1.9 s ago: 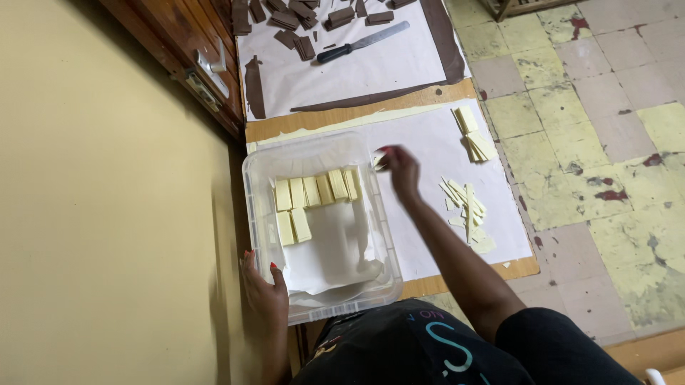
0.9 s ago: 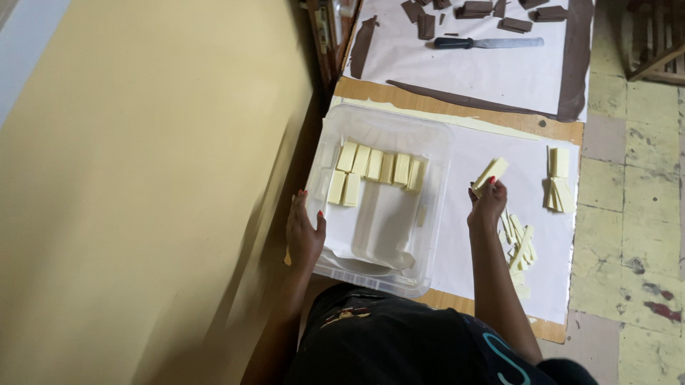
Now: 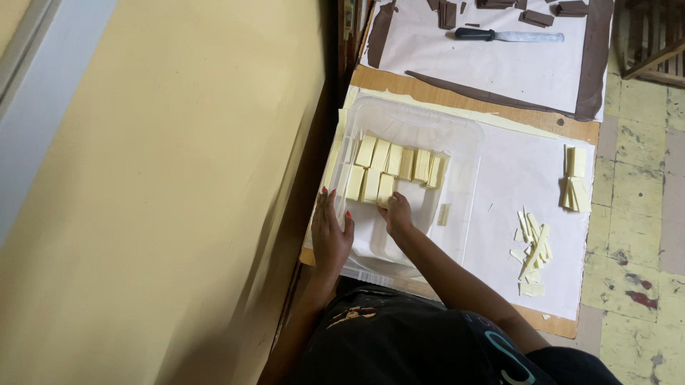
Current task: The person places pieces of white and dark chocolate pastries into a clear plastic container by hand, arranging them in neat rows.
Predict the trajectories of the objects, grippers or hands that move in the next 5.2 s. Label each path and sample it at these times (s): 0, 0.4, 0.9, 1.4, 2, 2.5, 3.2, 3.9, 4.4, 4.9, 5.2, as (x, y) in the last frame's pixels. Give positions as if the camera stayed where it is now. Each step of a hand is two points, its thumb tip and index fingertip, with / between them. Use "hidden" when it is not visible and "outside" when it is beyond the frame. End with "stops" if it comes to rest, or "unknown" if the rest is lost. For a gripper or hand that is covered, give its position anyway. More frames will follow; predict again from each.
stack of white chocolate pieces: (575, 194) (575, 194) (575, 194) (562, 186) (569, 184) (451, 170) (403, 192) (394, 191) (401, 193) stops
stack of white chocolate pieces: (576, 161) (576, 161) (576, 161) (576, 161) (576, 161) (576, 161) (576, 161) (576, 161) (576, 161) (569, 155) (564, 151)
right hand: (392, 198)/(397, 195) (389, 190)/(390, 196) (549, 163)/(550, 158) (554, 177)/(589, 192) (560, 178)/(576, 183) (431, 190)/(448, 172) (409, 193)/(416, 186) (407, 208)/(408, 210) (509, 167)/(507, 152) (558, 155)/(588, 163) (550, 153)/(587, 159)

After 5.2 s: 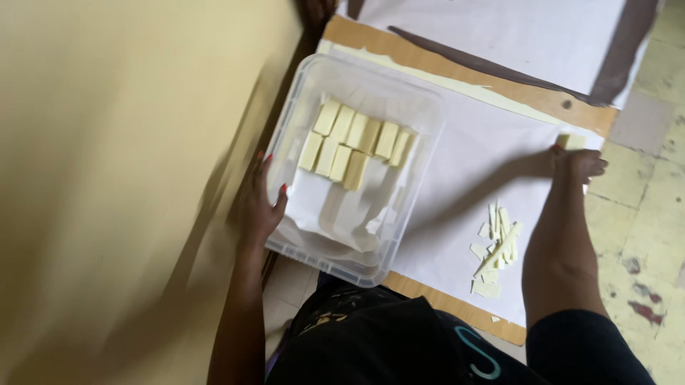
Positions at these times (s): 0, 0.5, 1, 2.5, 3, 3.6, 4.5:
clear plastic container: (351, 169) (345, 172) (328, 183) (316, 186) (331, 187) (337, 182) (342, 184)
stack of white chocolate pieces: (570, 142) (529, 152) (391, 182) (423, 116) stops
left hand: (284, 185)/(270, 156) (280, 187)/(266, 158) (280, 193)/(264, 163) (280, 194)/(265, 167) (276, 192)/(268, 167) (276, 191)/(270, 167) (292, 209)/(294, 183)
right hand: (554, 143)/(597, 155) (532, 152)/(524, 140) (386, 181)/(395, 178) (367, 188)/(362, 194) (340, 199)/(336, 194) (333, 222)/(324, 223) outside/(539, 372)

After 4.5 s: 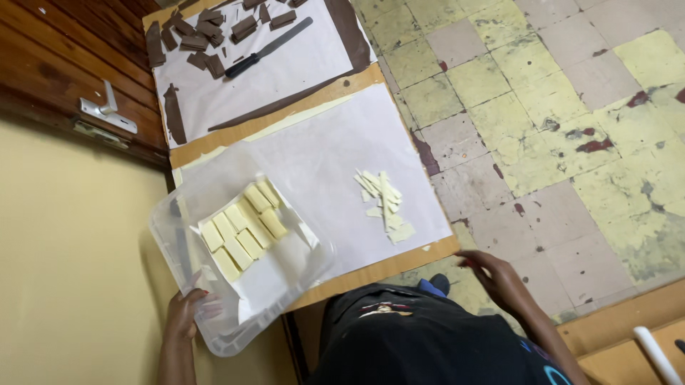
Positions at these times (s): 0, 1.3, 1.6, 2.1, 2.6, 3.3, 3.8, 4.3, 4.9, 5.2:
clear plastic container: (242, 246) (312, 148) (341, 106) (326, 42) (294, 25) (296, 32) (286, 33) stops
stack of dark chocolate pieces: (256, 1) (256, 1) (256, 1) (256, 1) (256, 1) (256, 1) (256, 1) (269, 17) outside (326, 71)
left hand: (209, 291)/(203, 274) (359, 174)/(351, 183) (394, 124)/(383, 135) (377, 51)/(377, 61) (337, 12)/(339, 32) (329, 19)/(349, 41) outside outside outside outside
right hand: (469, 266)/(455, 252) (613, 48)/(593, 48) outside outside outside outside outside (265, 16)/(263, 22) outside/(284, 8) (325, 72)/(324, 78)

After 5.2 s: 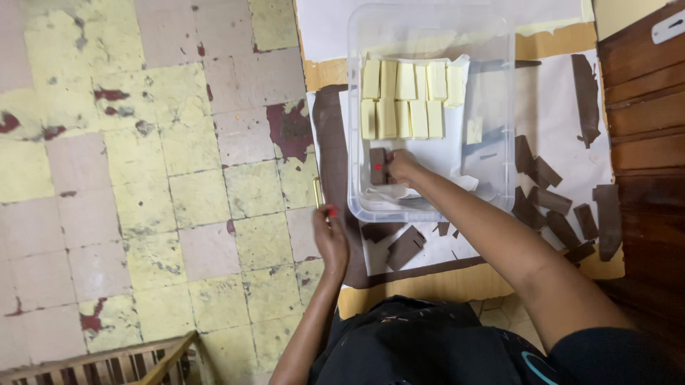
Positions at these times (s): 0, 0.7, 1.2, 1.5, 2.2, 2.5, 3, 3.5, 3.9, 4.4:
stack of dark chocolate pieces: (405, 247) (400, 245) (389, 248) (406, 255) (434, 183) (402, 161) (395, 164) (388, 164) stops
stack of dark chocolate pieces: (380, 230) (391, 223) (368, 259) (372, 263) (359, 231) (355, 229) (356, 231) (351, 226) (380, 204) (404, 167)
left hand: (334, 215)/(335, 208) (381, 228)/(377, 223) (381, 266)/(359, 241) (387, 261)/(368, 243) (370, 225)/(340, 201) (368, 225)/(337, 202) (372, 231)/(348, 203) (359, 226)/(338, 198) (382, 202)/(357, 171) (403, 164)/(395, 141)
right hand: (378, 166)/(381, 163) (404, 266)/(402, 257) (401, 257)/(394, 238) (416, 263)/(409, 249) (441, 175)/(445, 161) (398, 159)/(406, 152) (392, 160)/(401, 148) (394, 164)/(401, 145) (401, 155)/(400, 145) (405, 167)/(406, 158)

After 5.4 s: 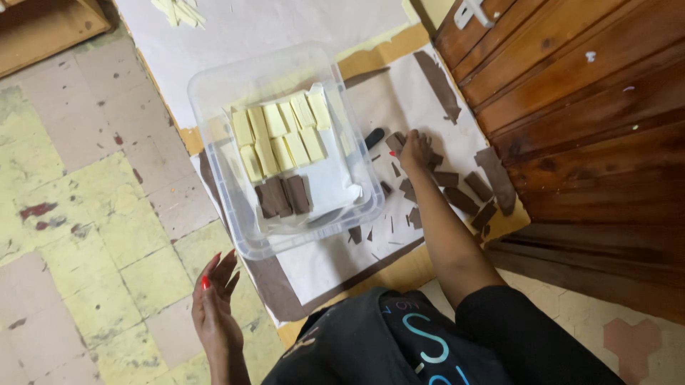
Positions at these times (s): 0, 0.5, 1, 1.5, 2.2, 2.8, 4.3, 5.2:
thin stack of dark chocolate pieces: (397, 143) (429, 185) (370, 269) (328, 294) (285, 302) (268, 302) (329, 184) (328, 192)
stack of dark chocolate pieces: (384, 189) (384, 189) (384, 189) (374, 201) (422, 169) (323, 186) hidden (312, 190)
left hand: (206, 284)/(217, 260) (233, 310)/(245, 284) (336, 275)/(343, 262) (319, 276)/(329, 269) (272, 289)/(278, 279) (252, 290)/(257, 281) (329, 177)/(326, 163) (325, 188)/(333, 185)
right hand: (399, 150)/(407, 141) (423, 185)/(420, 174) (371, 261)/(370, 251) (371, 208)/(371, 186) (408, 178)/(421, 169) (319, 184)/(329, 171) (434, 172)/(428, 166) (420, 207)/(427, 189)

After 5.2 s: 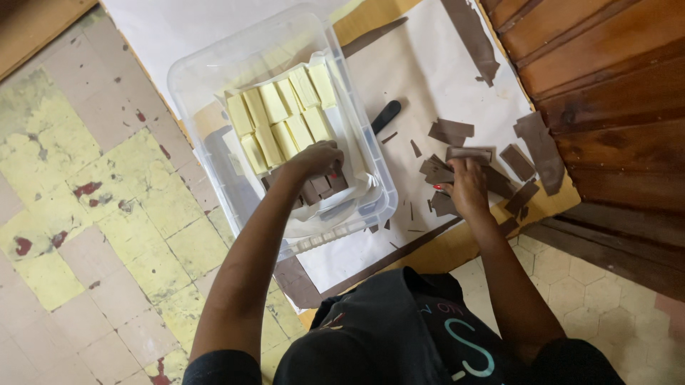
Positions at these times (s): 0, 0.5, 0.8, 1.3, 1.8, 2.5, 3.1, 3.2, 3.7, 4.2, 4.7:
stack of dark chocolate pieces: (438, 172) (435, 176) (468, 167) (441, 183) (349, 207) (333, 215) (365, 162) (366, 162) (353, 171) (345, 170) (345, 170)
left hand: (332, 173)/(341, 167) (360, 162)/(345, 141) (370, 159)/(363, 152) (354, 152)/(354, 147) (340, 223)/(354, 200) (328, 251)/(316, 225) (249, 261)/(251, 240) (245, 259)/(247, 239) (247, 255)/(248, 234) (241, 271)/(244, 250) (263, 284)/(267, 259)
right hand: (441, 185)/(449, 164) (440, 187)/(445, 167) (479, 163)/(477, 131) (435, 173)/(435, 145) (339, 211)/(337, 193) (334, 220)/(310, 204) (361, 158)/(353, 152) (362, 161)/(355, 154) (351, 176)/(338, 156) (414, 120)/(403, 117) (472, 153)/(471, 157)

